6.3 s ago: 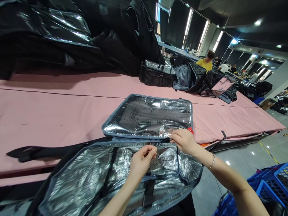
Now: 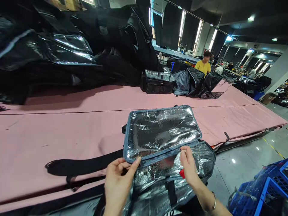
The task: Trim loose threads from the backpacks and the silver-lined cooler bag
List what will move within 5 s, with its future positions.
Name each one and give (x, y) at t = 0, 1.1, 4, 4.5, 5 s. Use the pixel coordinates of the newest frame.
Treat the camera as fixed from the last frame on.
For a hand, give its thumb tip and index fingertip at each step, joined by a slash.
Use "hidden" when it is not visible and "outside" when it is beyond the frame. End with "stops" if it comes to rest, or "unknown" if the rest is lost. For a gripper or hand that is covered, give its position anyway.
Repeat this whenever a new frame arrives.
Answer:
black thread snips with red tassel: (183, 156) (158, 161) hidden hidden (185, 153)
right hand: (180, 151)/(178, 152) (158, 164)/(159, 163) unknown

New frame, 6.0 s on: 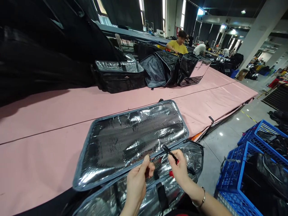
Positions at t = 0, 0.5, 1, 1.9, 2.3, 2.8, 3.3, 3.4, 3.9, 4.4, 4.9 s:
black thread snips with red tassel: (170, 154) (166, 159) (173, 152) (162, 145) (164, 142) (159, 146) (160, 144) (159, 145) (154, 146) (154, 146) (158, 141)
left hand: (151, 156)/(152, 170) (151, 156)/(152, 171) (151, 156)/(152, 170) (147, 157)/(150, 152) (147, 149)/(149, 153) (146, 149)/(147, 154) (147, 149)/(148, 154) (147, 150)/(148, 154) (146, 149)/(147, 155) (146, 150)/(147, 154) (144, 150)/(146, 152)
right hand: (170, 156)/(170, 158) (165, 162)/(164, 159) (171, 154)/(171, 155) (164, 145)/(161, 143) (161, 145)/(162, 141) (163, 145)/(160, 143) (162, 145)/(160, 143) (161, 145)/(158, 143) (155, 147)/(153, 144) (155, 148)/(152, 145) (160, 144)/(157, 140)

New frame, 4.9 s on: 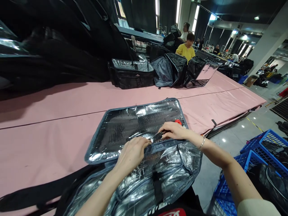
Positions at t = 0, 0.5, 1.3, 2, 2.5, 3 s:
silver-lined black cooler bag: (140, 159) (139, 159) (140, 159) (141, 155) (140, 151) (143, 157)
black thread snips with red tassel: (159, 136) (164, 140) (166, 142) (195, 122) (192, 129) (192, 131)
left hand: (146, 143)/(148, 145) (151, 148)/(150, 146) (157, 148)/(158, 151) (160, 161)/(158, 165) unknown
right hand: (161, 139)/(159, 135) (173, 138)/(164, 139) (169, 138)/(168, 140) (193, 123)/(194, 124) (186, 130)/(189, 132) (187, 132)/(189, 135)

